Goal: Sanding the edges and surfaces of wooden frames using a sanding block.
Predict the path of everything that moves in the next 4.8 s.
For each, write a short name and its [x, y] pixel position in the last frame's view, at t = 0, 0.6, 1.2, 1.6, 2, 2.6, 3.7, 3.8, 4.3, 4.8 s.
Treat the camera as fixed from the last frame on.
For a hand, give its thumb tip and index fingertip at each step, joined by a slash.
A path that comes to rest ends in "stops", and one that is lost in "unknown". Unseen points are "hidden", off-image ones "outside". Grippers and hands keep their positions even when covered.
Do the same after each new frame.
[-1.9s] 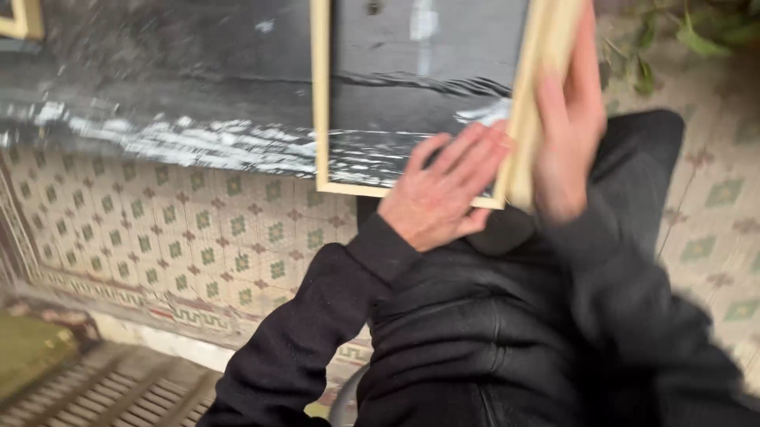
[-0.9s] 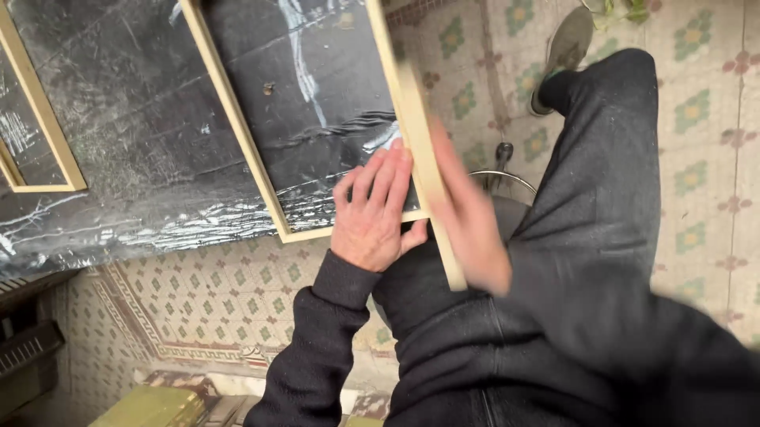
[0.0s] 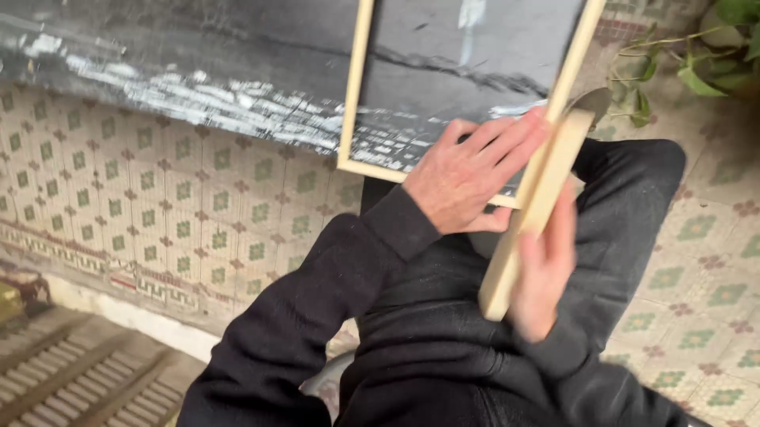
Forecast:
long wooden sanding block: [537, 213] [568, 146] [552, 168] [606, 70] outside [587, 99] outside outside outside outside
left hand: [514, 219]/[541, 120] [505, 222]/[544, 124] [507, 225]/[541, 129] [513, 220]/[548, 128] [507, 210]/[537, 138] [499, 221]/[513, 147] [500, 217]/[514, 144] [499, 212]/[516, 141] [498, 216]/[523, 142] [513, 210]/[545, 130]
right hand: [538, 204]/[577, 155] [552, 174]/[594, 120] [565, 143]/[606, 90] [593, 75]/[644, 10] outside [579, 106]/[616, 44] outside outside outside outside

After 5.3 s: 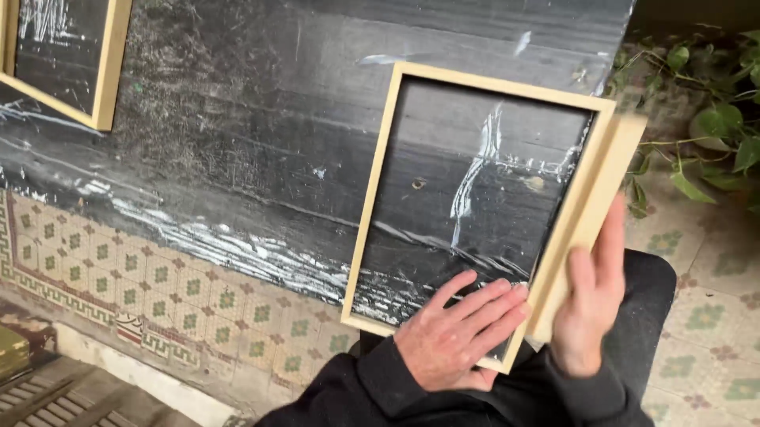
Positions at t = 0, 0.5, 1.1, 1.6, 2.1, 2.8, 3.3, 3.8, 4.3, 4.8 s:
long wooden sanding block: [588, 225] [538, 332] [543, 332] [552, 312] [547, 322] [578, 211] [574, 215] [564, 293] [522, 353] [522, 374]
left hand: [494, 380]/[526, 306] [491, 377]/[522, 299] [496, 382]/[518, 295] [494, 377]/[521, 296] [495, 382]/[518, 301] [494, 377]/[517, 295] [491, 377]/[515, 297] [495, 384]/[516, 294] [497, 379]/[516, 293] [494, 382]/[520, 299]
right hand: [588, 222]/[628, 168] [539, 332]/[574, 288] [544, 335]/[582, 287] [541, 313]/[589, 266] [539, 320]/[578, 272] [561, 245]/[614, 192] [554, 249]/[602, 208] [551, 310]/[592, 262] [509, 364]/[553, 325] [523, 362]/[558, 318]

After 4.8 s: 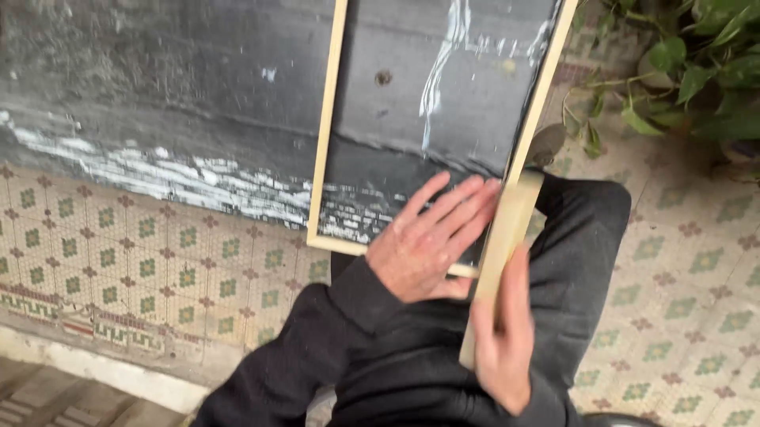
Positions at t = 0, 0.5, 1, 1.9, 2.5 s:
long wooden sanding block: [501, 267] [501, 250] [690, 12] outside [529, 194]
left hand: [472, 289]/[496, 196] [471, 286]/[494, 196] [472, 283]/[497, 201] [483, 245]/[499, 216] [475, 251]/[492, 220]
right hand: [501, 256]/[535, 205] [497, 254]/[529, 204] [702, 1]/outside [588, 36]/outside [531, 181]/[568, 132]

